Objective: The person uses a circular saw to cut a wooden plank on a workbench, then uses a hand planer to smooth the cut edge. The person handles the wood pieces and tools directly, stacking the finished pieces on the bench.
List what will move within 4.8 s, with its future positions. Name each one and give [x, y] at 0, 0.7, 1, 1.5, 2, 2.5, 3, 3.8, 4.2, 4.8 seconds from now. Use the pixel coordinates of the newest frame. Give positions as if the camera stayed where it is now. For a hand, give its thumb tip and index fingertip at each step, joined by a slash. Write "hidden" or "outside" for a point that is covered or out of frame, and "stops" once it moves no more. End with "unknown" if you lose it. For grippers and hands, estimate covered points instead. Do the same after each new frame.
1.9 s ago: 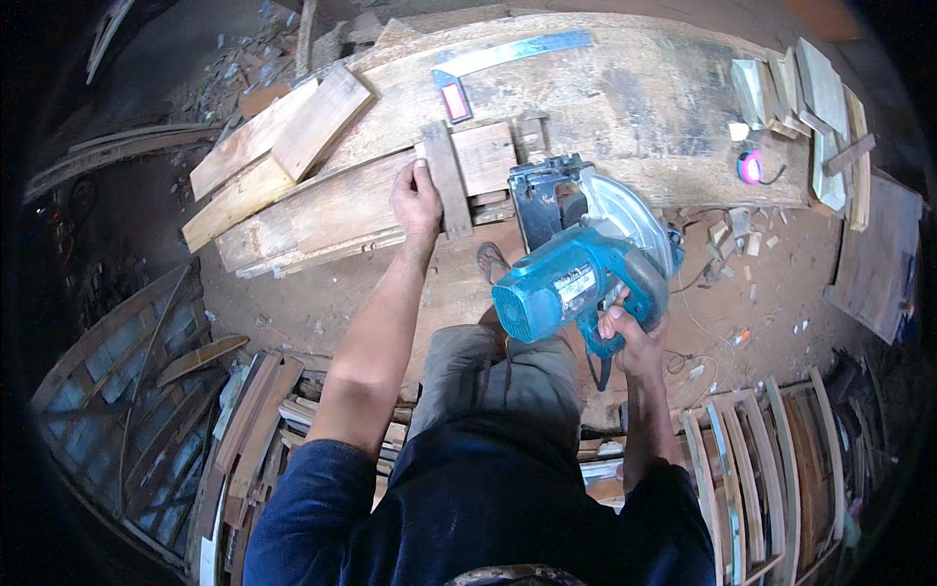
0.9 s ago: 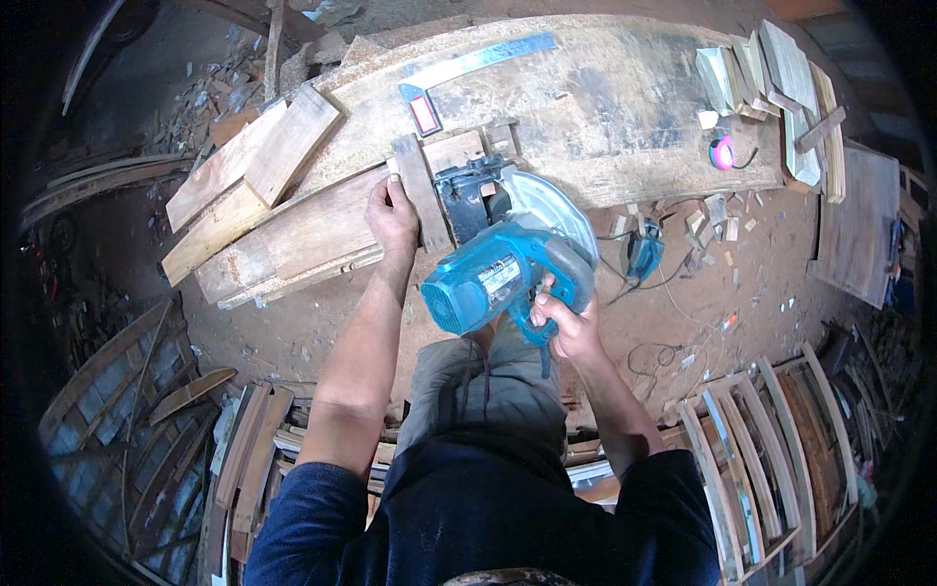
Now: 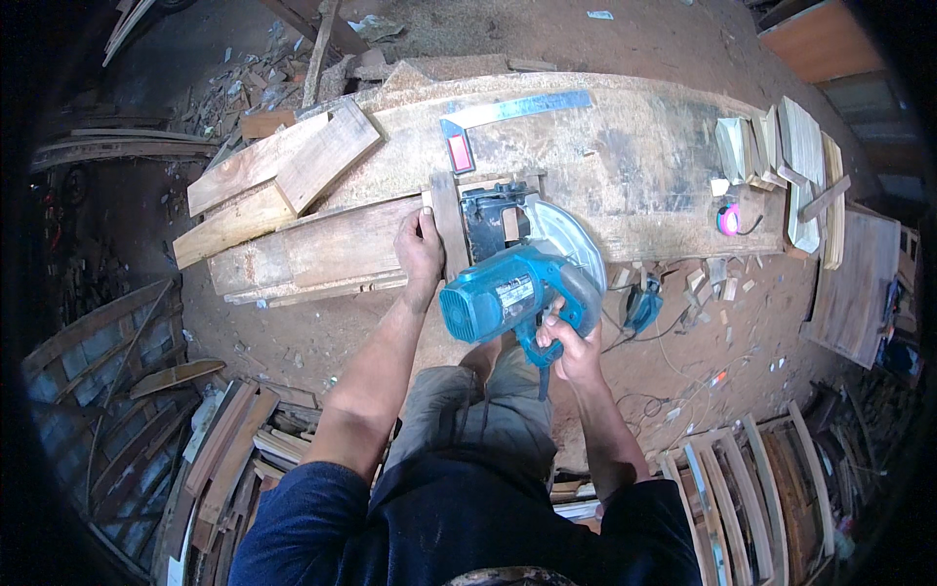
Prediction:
teal circular saw: [524, 270] [523, 253] [522, 245] [520, 233] [513, 223] [519, 192] [517, 149] [639, 136] stops
short brown wood piece: [491, 205] [491, 205] [491, 205] [491, 205] [491, 205] [491, 205] [491, 205] [491, 205] [480, 211] [513, 225]
left hand: [425, 212]/[429, 213] [425, 213]/[430, 216] [426, 215]/[430, 220] [428, 215]/[433, 220] [430, 217]/[431, 216] [430, 233]/[426, 225] [411, 232]/[414, 234] [426, 216]/[431, 220] [429, 213]/[434, 219] [465, 227]/[442, 225]
right hand: [549, 321]/[556, 308] [546, 300]/[553, 287] [546, 293]/[553, 279] [549, 278]/[554, 261] [553, 268]/[555, 246] [539, 239]/[542, 221] [523, 195]/[524, 180] [487, 276]/[502, 200] [491, 244]/[470, 200] [532, 221]/[538, 214]

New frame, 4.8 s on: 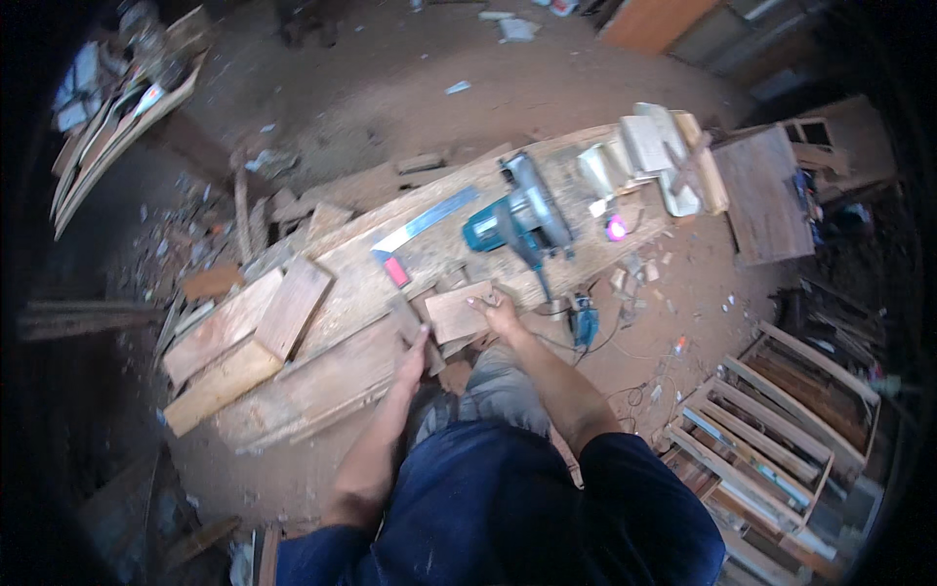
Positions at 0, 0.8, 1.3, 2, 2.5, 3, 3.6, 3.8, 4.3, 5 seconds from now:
short brown wood piece: [458, 311] [457, 308] [489, 290] [461, 294] [497, 288] [509, 287] [538, 277] [532, 287] [553, 236] [638, 149]
pale beveled wood block: [644, 144] [644, 144] [628, 140] [490, 281] [513, 274] [524, 274] [561, 281] [550, 282] [568, 229] [653, 144]
left hand: [424, 326]/[403, 330] [399, 292]/[452, 263] [430, 274]/[474, 242] [446, 250]/[485, 241] [497, 248]/[522, 247] [517, 253]/[529, 246] [561, 278]/[517, 224] [543, 270]/[519, 231] [512, 245]/[480, 223] [376, 361]/[383, 359]
right hand: [469, 301]/[472, 293] [623, 177]/[647, 159] [654, 143]/[627, 136] [516, 307]/[520, 235] [528, 336]/[511, 219] [533, 338]/[525, 223] [554, 327]/[535, 261] [544, 320]/[534, 257] [567, 275]/[577, 211] [639, 170]/[663, 140]

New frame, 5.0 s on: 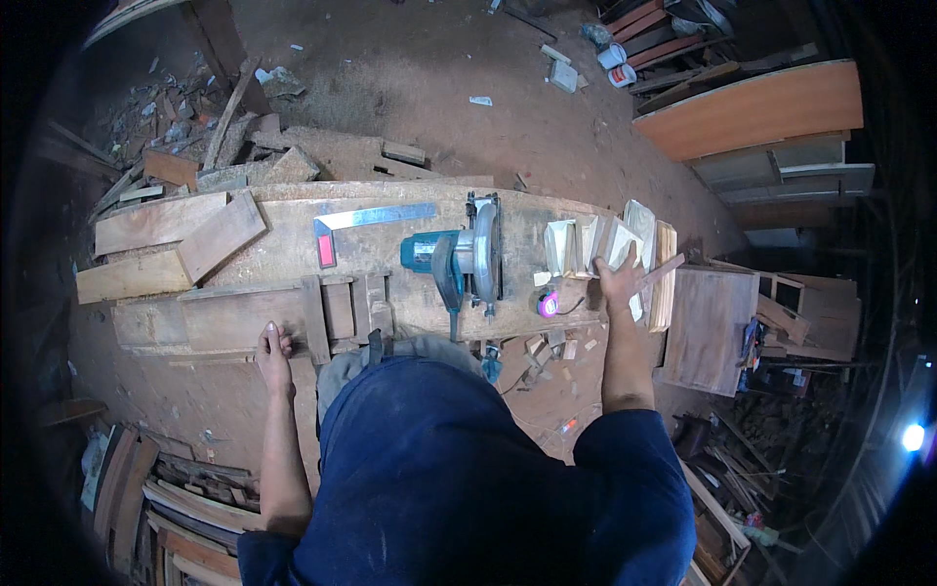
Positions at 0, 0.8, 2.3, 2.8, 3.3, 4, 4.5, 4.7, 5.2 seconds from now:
left hand: [271, 326]/[278, 325] [253, 354]/[265, 352] [245, 399]/[255, 401] [210, 288]/[200, 281] [241, 264]/[209, 232] [235, 262]/[206, 233] [206, 220]/[171, 213] [206, 220]/[171, 214] [203, 227]/[169, 221]
right hand: [597, 263]/[635, 247] [558, 264]/[588, 242] [522, 270]/[538, 246] [498, 372]/[524, 357] [482, 408]/[503, 401] [456, 383]/[472, 379] [451, 378]/[465, 374] [448, 378]/[462, 373] [448, 371]/[462, 367]

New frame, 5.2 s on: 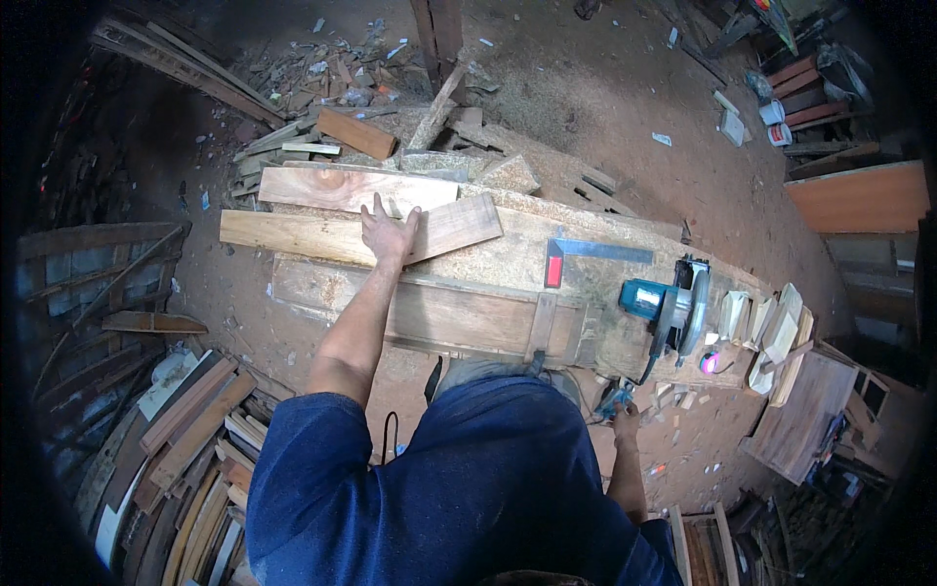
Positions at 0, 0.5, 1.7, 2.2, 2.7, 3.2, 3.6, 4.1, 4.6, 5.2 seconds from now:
short wide wooden plank: [449, 229] hidden [444, 230] [454, 232] [538, 297] [553, 322] [535, 327] [526, 329] [535, 316] [535, 330]
right hand: [615, 401]/[623, 399] [614, 397]/[622, 396] [611, 410]/[619, 410] [623, 389]/[632, 385] [632, 337]/[642, 325] [617, 321]/[608, 313] [585, 335]/[580, 326] [554, 332]/[560, 320] [564, 322]/[566, 313] [569, 345]/[566, 339]

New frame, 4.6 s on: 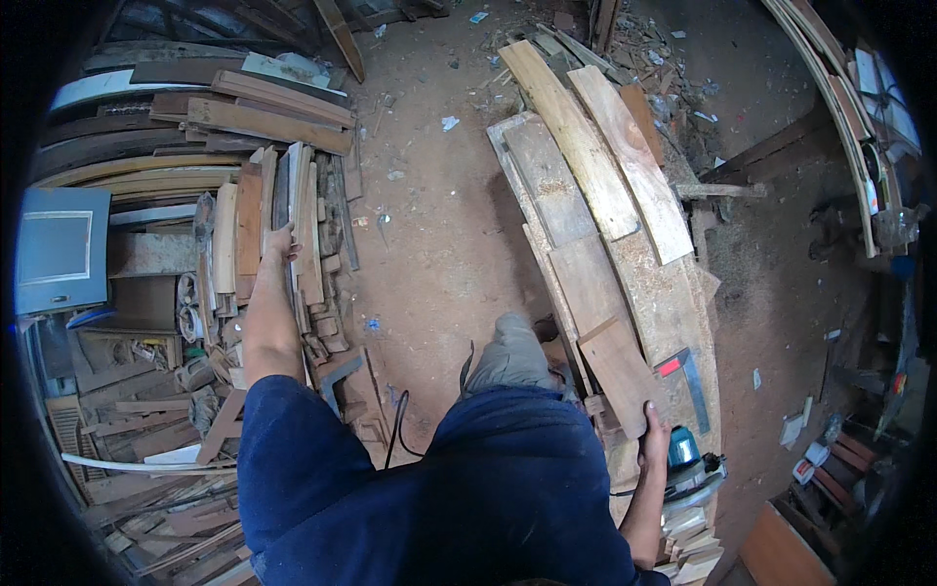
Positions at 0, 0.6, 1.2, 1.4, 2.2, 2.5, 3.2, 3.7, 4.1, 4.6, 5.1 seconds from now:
short wide wooden plank: [624, 377] [619, 385] [632, 348] [651, 327] [598, 324] [595, 322] [598, 328] [572, 308] [621, 344] [658, 320] [631, 249]
left hand: [291, 223]/[277, 227] [479, 242]/[474, 230] [650, 353]/[636, 346] [664, 358]/[671, 306] [583, 338]/[615, 301] [569, 327]/[590, 274] [563, 310]/[604, 277] [560, 295]/[540, 297] [599, 317]/[591, 333] [645, 323]/[638, 339] [623, 253]/[621, 267]
right hand: [650, 404]/[646, 400] [640, 421]/[634, 415] [629, 421]/[614, 408] [627, 442]/[615, 434] [619, 442]/[610, 434] [613, 416]/[607, 412] [602, 383]/[605, 385] [620, 396]/[626, 398] [632, 363]/[637, 353] [646, 361]/[646, 352] [664, 372]/[658, 367]

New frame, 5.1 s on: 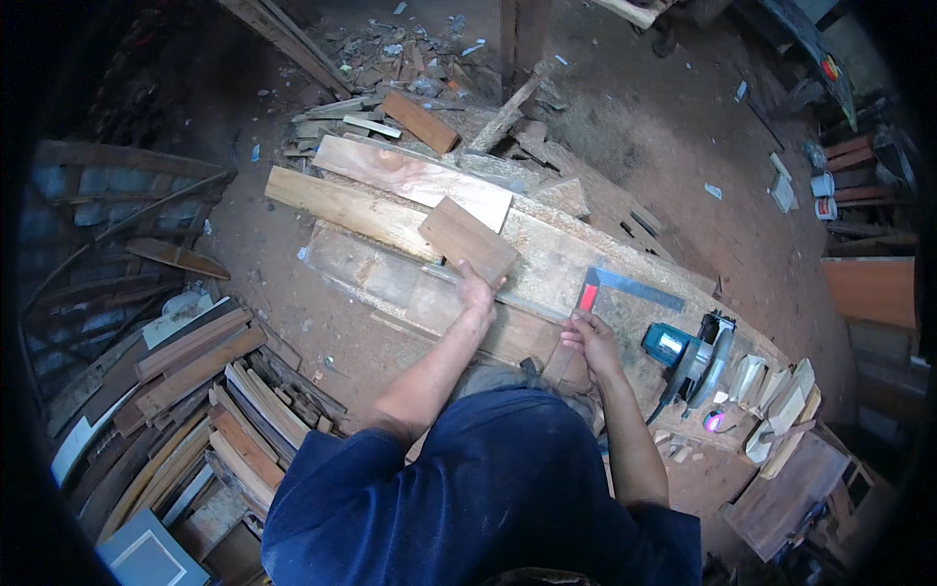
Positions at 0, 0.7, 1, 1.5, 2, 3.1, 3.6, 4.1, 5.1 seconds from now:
short wide wooden plank: [468, 243] [535, 273] [578, 306] [565, 355] [610, 399] [506, 329] [476, 312] [448, 305] [518, 345]
teal electric hand planer: [620, 435] [620, 435] [620, 435] [620, 435] [620, 435] [620, 435] [621, 436] [587, 463] [650, 500]
left hand: [458, 259]/[475, 263] [503, 289]/[508, 296] [561, 322]/[561, 296] [554, 329]/[567, 331] [586, 360]/[598, 352] [517, 327]/[490, 312] [488, 310]/[477, 294] [453, 306]/[450, 295] [523, 324]/[508, 295]
right hand: [575, 316]/[571, 313] [570, 304]/[568, 294] [566, 346]/[585, 320] [591, 400]/[593, 382] [603, 453]/[622, 430] [596, 484]/[596, 482] [605, 444]/[612, 445] [577, 468]/[585, 465] [661, 513]/[664, 505]

